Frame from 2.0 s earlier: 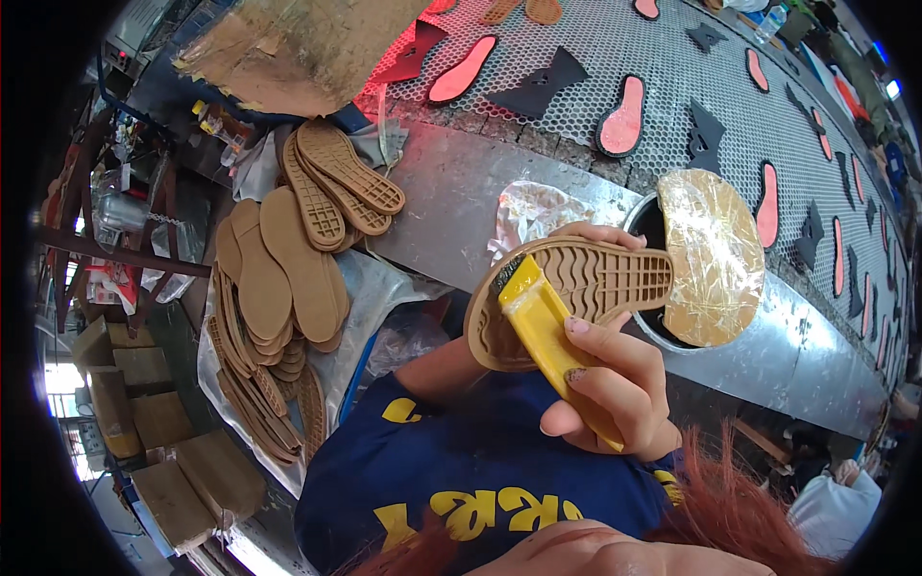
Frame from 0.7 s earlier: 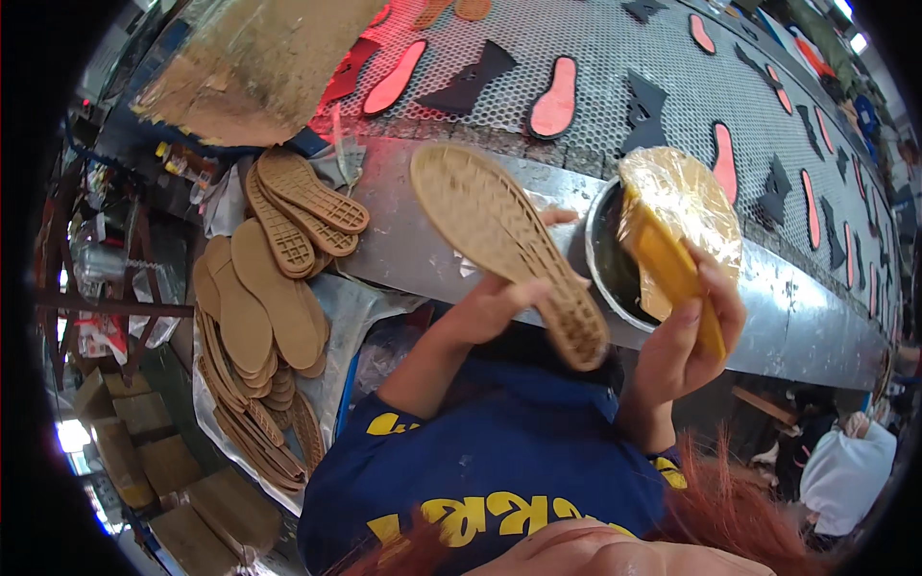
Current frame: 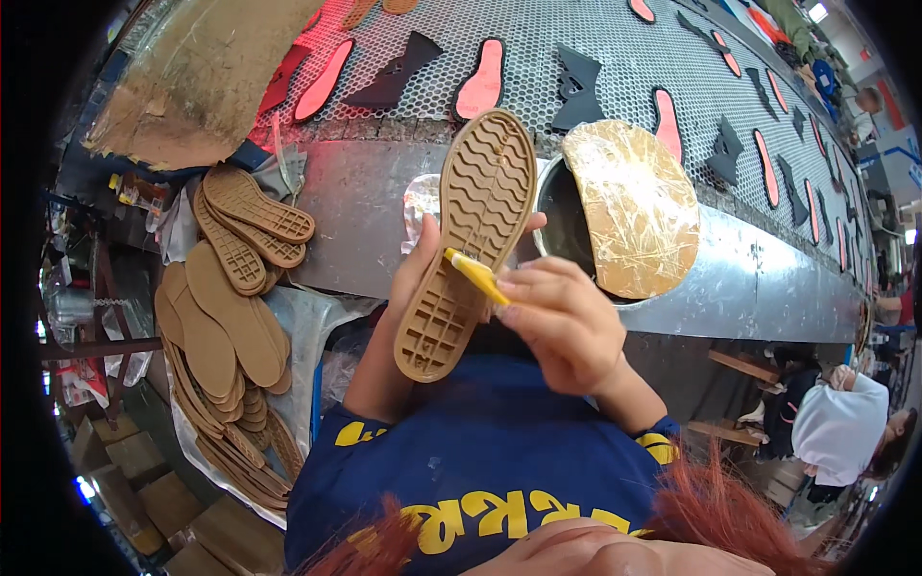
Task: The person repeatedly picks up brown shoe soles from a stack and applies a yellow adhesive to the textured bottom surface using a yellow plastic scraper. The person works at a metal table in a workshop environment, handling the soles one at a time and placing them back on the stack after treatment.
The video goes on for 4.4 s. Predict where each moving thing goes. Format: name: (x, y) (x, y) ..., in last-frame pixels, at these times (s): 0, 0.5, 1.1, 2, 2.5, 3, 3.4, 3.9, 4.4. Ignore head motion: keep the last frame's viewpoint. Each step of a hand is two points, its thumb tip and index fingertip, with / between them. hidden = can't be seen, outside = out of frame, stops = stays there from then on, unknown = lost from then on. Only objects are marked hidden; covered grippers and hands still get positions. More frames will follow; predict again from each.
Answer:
yellow plastic glue brush: (480, 278) (444, 313) (620, 247) (557, 232) (584, 236) (603, 219) (612, 228) (609, 206) (553, 227)
brown rubber shoe sole: (467, 242) (447, 238) outside outside stops
brown rubber shoe sole: (256, 203) (256, 203) (256, 203) (242, 200) (283, 192) (290, 185) (499, 217) (542, 246) (525, 243)
left hand: (421, 206)/(507, 196) (425, 202)/(500, 203) (392, 11)/(437, 10) (288, 216)/(267, 208) (302, 210)/(280, 215) (307, 201)/(298, 177) (437, 253)/(497, 229) (480, 294)/(537, 257) (458, 278)/(520, 247)
right hand: (530, 302)/(521, 287) (502, 314)/(478, 306) (657, 294)/(656, 264) (569, 240)/(563, 228) (602, 235)/(593, 227) (631, 229)/(624, 218) (622, 272)/(631, 235) (583, 245)/(612, 214) (553, 267)/(570, 237)

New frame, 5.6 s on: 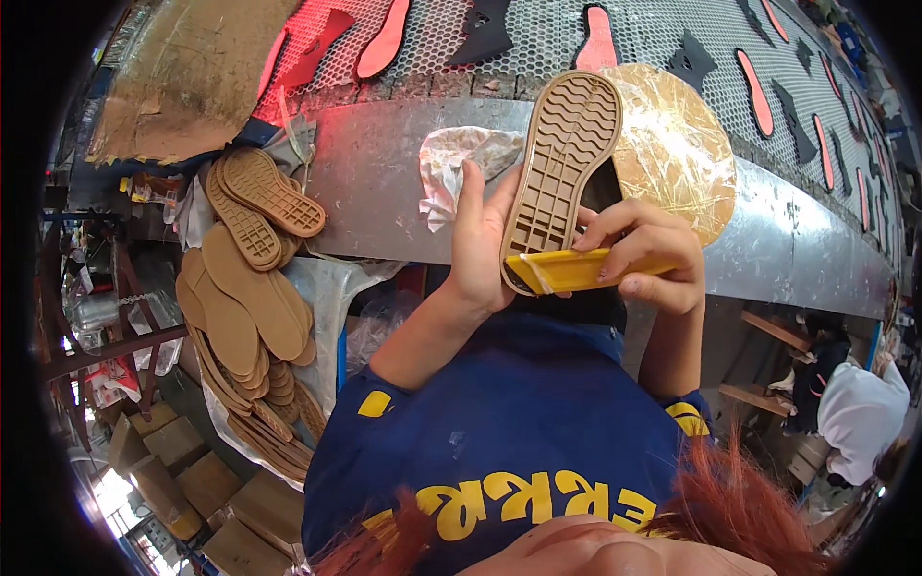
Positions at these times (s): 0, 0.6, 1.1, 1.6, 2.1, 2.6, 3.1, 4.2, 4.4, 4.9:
yellow plastic glue brush: (579, 269) (592, 287) (681, 175) (609, 195) (635, 186) (612, 179) (525, 223) (491, 288) (507, 283) (576, 145)
brown rubber shoe sole: (559, 180) (585, 239) (468, 126) (448, 151) (462, 194) (499, 216) (477, 192) (453, 231) (478, 227) (463, 186)
left hand: (457, 160)/(557, 157) (517, 175)/(609, 211) (514, 229)/(492, 140) (477, 247)/(435, 134) (504, 258)/(402, 174) (539, 288)/(462, 180) (530, 222)/(472, 151) (510, 232)/(519, 161) (541, 272)/(528, 165) (380, 165)/(497, 141)
right hand: (625, 289)/(611, 274) (646, 270)/(650, 276) (697, 190)/(705, 177) (616, 202)/(621, 191) (670, 228)/(680, 202) (618, 228)/(639, 202) (511, 294)/(555, 243) (517, 385)/(546, 324) (546, 345)/(569, 308) (631, 192)/(619, 156)

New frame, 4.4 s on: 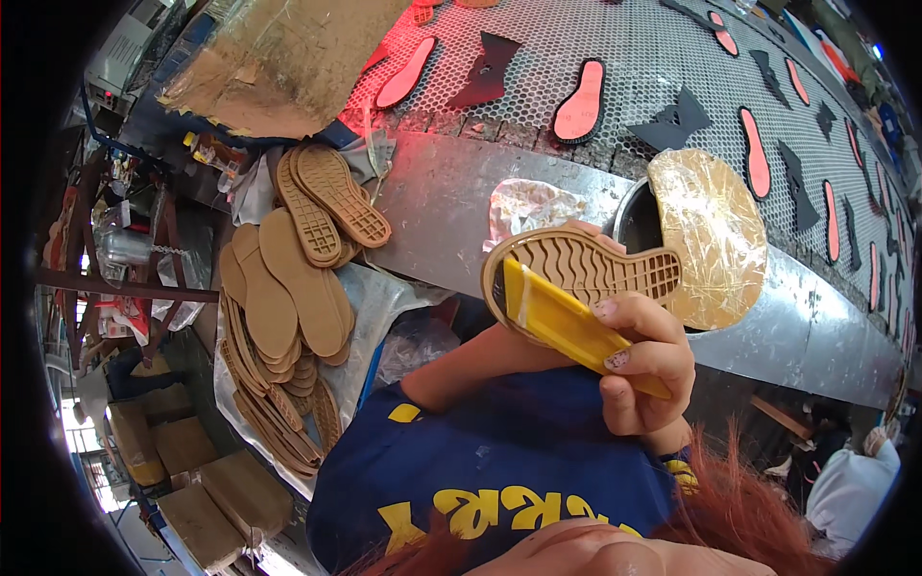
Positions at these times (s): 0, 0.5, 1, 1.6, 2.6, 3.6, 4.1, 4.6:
yellow plastic glue brush: (569, 324) (642, 221) (623, 224) (542, 334) (665, 261) (652, 257) (641, 258) (644, 265)
brown rubber shoe sole: (581, 274) (586, 242) (597, 293) (565, 280) outside stops
brown rubber shoe sole: (341, 193) (341, 193) (341, 193) (341, 193) (341, 193) (360, 185) (417, 240) (449, 224)
left hand: (593, 321)/(594, 229) (468, 200)/(570, 202) (521, 206)/(601, 220) (530, 204)/(599, 220) (406, 209)/(353, 185) (330, 200)/(292, 201) (354, 200)/(327, 181) (283, 197)/(254, 184)
right hand: (590, 381)/(616, 352) (677, 266)/(674, 236) (647, 268)/(640, 247) (595, 348)/(587, 339) (680, 284)/(687, 270) (660, 266)/(658, 260) (652, 266)/(654, 259) (637, 268)/(644, 258)

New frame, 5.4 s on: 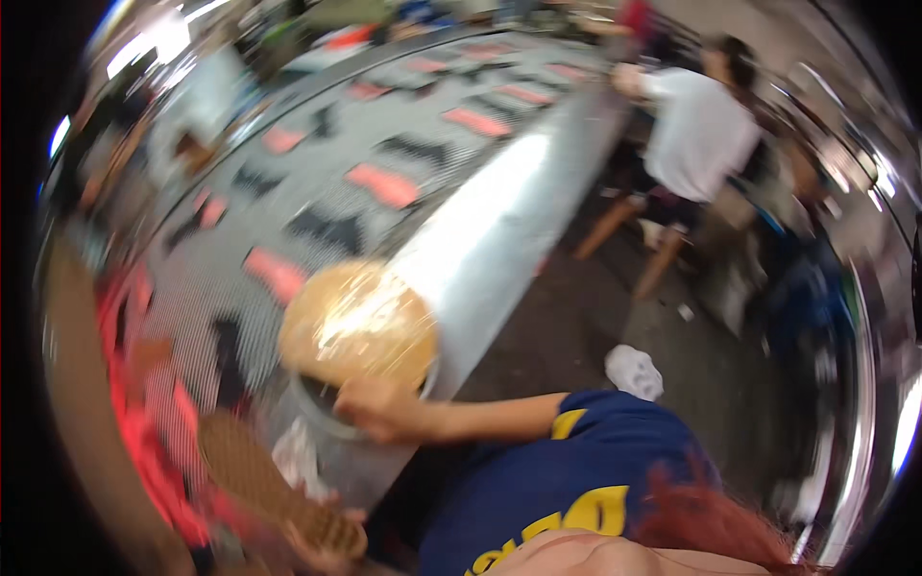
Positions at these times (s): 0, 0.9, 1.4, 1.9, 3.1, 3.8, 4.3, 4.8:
yellow plastic glue brush: hidden (322, 385) (297, 399) (309, 434) (360, 486) (364, 466) (351, 329) (316, 420)
brown rubber shoe sole: (274, 487) (289, 471) (304, 460) (305, 465) (300, 460) (342, 453) (256, 463) (248, 544)
left hand: (293, 506)/(272, 466) (309, 519)/(312, 461) (329, 521)/(331, 454) (326, 524)/(328, 454) (276, 478)/(298, 435) (299, 458)/(339, 415) (294, 480)/(266, 464) (286, 518)/(223, 528)
right hand: (354, 414)/(347, 409) (355, 386)/(346, 374) (331, 429)/(318, 401) (345, 452)/(329, 428) (375, 459)/(366, 458) (353, 437)/(340, 418) (370, 312)/(358, 297) (316, 418)/(306, 418)

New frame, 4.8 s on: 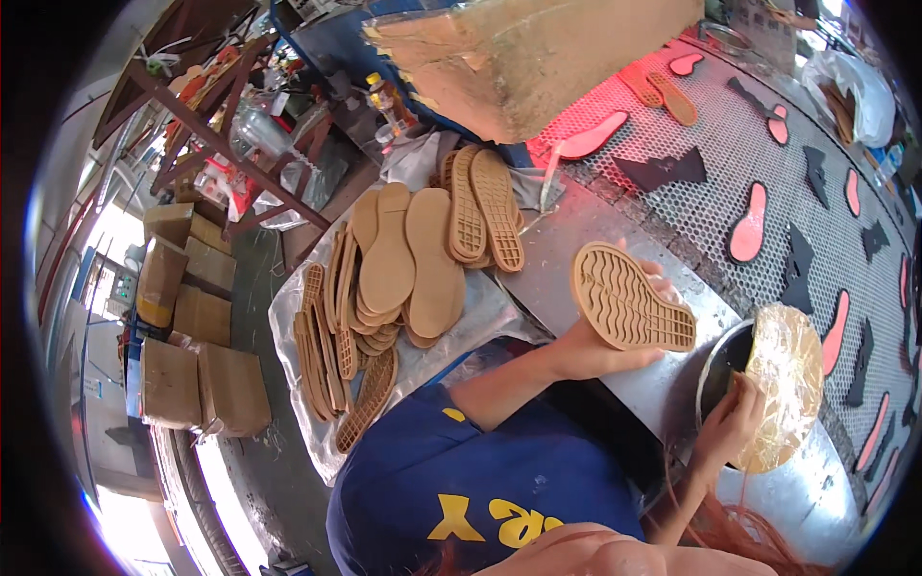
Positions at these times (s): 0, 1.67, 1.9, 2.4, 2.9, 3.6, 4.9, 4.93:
yellow plastic glue brush: (738, 389) (735, 362) (720, 372) (681, 374) (668, 421) (699, 433) (676, 436) (640, 463)
brown rubber shoe sole: (630, 300) (769, 324) (798, 344) (760, 369) (778, 438) (813, 475) (757, 458) (751, 453)
left hand: (652, 352)/(622, 242) (622, 423)/(654, 314) (635, 426)/(666, 316) (662, 366)/(675, 297) (679, 398)/(718, 361) (676, 489)/(742, 401) (681, 317)/(733, 352) (681, 317)/(732, 350)
right hand: (740, 389)/(740, 376) (740, 411)/(743, 391) (727, 422)/(729, 402) (649, 429)/(687, 408) (621, 494)/(666, 458) (690, 503)/(710, 476) (693, 459)/(695, 449) (658, 481)/(654, 476)

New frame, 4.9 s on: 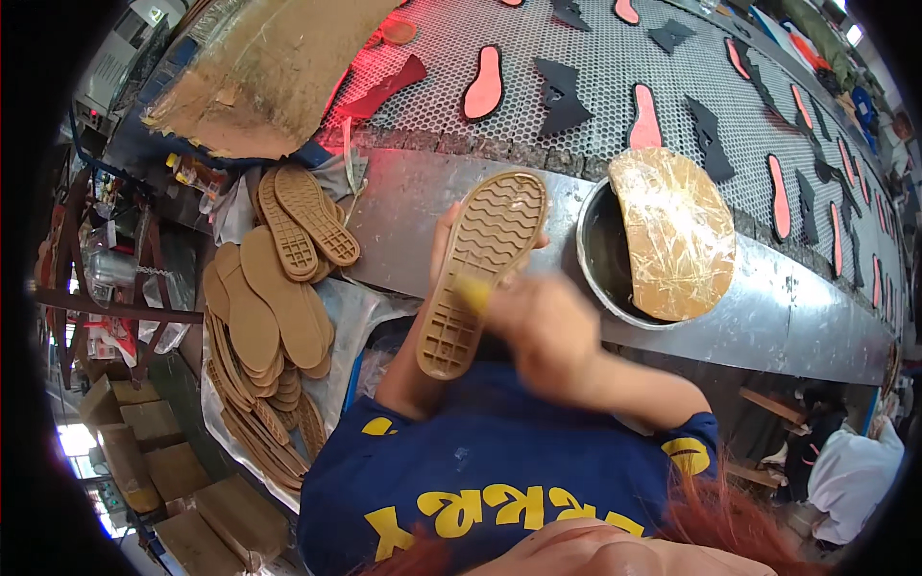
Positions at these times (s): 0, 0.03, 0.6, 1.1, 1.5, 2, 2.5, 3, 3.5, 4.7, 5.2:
yellow plastic glue brush: (475, 295) (456, 334) (556, 302) (693, 280) (667, 275) (633, 275) (644, 279) (679, 264) (715, 264) (604, 316) (614, 351)
brown rubber shoe sole: (481, 271) (478, 270) (494, 272) (491, 3) (497, 24) stops
brown rubber shoe sole: (316, 215) (316, 215) (316, 215) (316, 215) (313, 213) (330, 214) (359, 152) (542, 222) (616, 251) (597, 245) (606, 257)
left hand: (452, 199)/(525, 200) (453, 199)/(525, 199) (456, 198)/(519, 192) (489, 39)/(507, 48) (376, 244)/(353, 219) (350, 251)/(326, 220) (354, 251)/(356, 202) (500, 283)/(515, 221) (560, 280)/(593, 245) (511, 240)/(581, 222) (527, 228)/(602, 234)
right hand: (517, 308)/(497, 297) (496, 342)/(472, 338) (598, 325)/(600, 325) (710, 302)/(722, 294) (678, 278)/(682, 275) (644, 277)/(643, 269) (652, 281)/(654, 273) (703, 272)/(698, 262) (722, 313)/(721, 286) (608, 351)/(627, 337) (624, 385)/(641, 368)

